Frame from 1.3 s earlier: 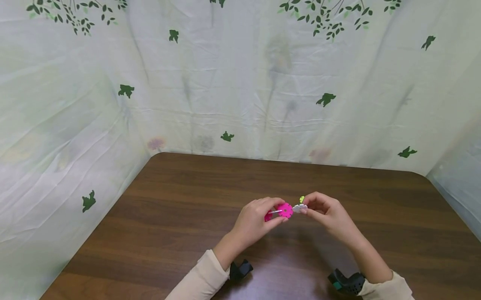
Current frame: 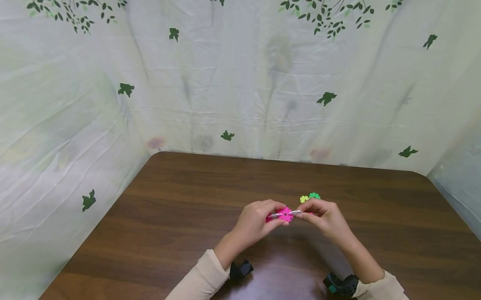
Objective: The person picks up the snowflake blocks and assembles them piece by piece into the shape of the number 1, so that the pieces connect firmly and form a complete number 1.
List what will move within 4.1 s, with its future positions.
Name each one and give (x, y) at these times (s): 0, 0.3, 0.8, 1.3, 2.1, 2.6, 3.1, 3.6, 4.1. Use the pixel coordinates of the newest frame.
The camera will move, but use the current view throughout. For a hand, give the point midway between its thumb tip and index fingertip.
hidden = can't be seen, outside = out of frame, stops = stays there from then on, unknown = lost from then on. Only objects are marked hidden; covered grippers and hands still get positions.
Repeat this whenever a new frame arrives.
white snowflake block: (296, 212) (296, 211) (296, 211) (293, 212) (286, 210) stops
right hand: (290, 215) (290, 214) (293, 212) (289, 211) (296, 200) (304, 199) (304, 208) (303, 210) (304, 204)

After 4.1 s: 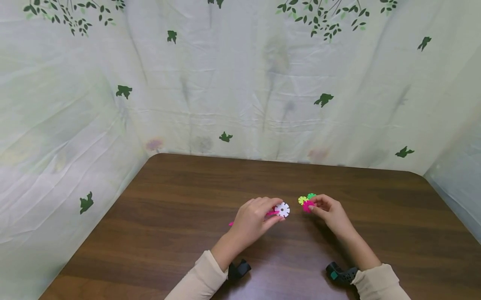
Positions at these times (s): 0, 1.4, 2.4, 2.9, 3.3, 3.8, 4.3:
white snowflake block: (282, 210) (285, 214) (284, 214) (283, 214) (280, 217) (277, 217) (274, 217)
pink snowflake block: (309, 206) (297, 210) (295, 210) (293, 211) (290, 213) (286, 215) (283, 214)
right hand: (302, 205) (290, 210) (289, 211) (288, 211) (285, 212) (288, 205) (308, 196)

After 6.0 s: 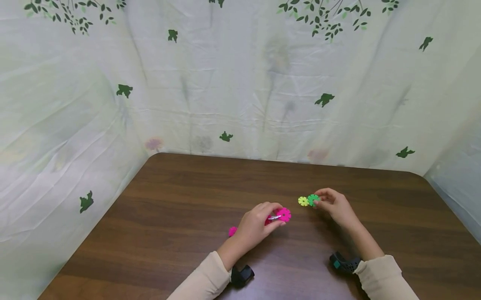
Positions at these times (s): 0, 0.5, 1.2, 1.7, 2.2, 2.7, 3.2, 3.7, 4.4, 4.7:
pink snowflake block: (284, 214) (284, 214) (284, 214) (285, 216) (284, 215) (282, 217) (277, 218) stops
green snowflake block: (313, 200) (302, 206) (297, 210) (295, 212) (293, 212) (292, 212) (288, 215) stops
right hand: (306, 198) (296, 207) (291, 212) (289, 214) (288, 214) (285, 213) (281, 214) (287, 206) (302, 199) (300, 200)

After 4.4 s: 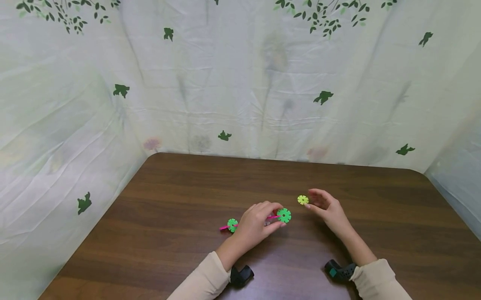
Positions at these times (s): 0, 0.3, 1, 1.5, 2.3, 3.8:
yellow snowflake block: (303, 199) (303, 199) (303, 201) (305, 202) (301, 204) (295, 215)
right hand: (301, 198) (299, 199) (296, 200) (298, 200) (296, 204) (289, 217)

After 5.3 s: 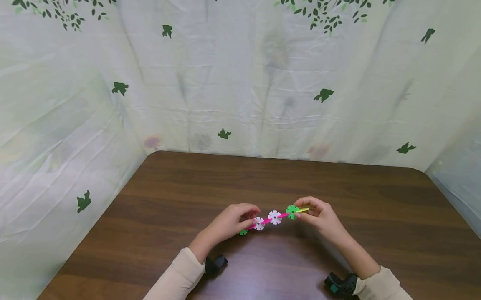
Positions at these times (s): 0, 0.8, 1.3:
chain of interlocked snowflake blocks: (259, 223) (274, 228) (284, 232)
white snowflake block: (275, 217) (282, 209) (285, 211)
pink snowflake block: (284, 215) (286, 200) (287, 202)
green snowflake block: (292, 212) (289, 191) (286, 193)
yellow snowflake block: (303, 210) (295, 182) (290, 185)
left hand: (251, 217) (267, 217) (275, 220)
right hand: (288, 210) (286, 183) (282, 185)

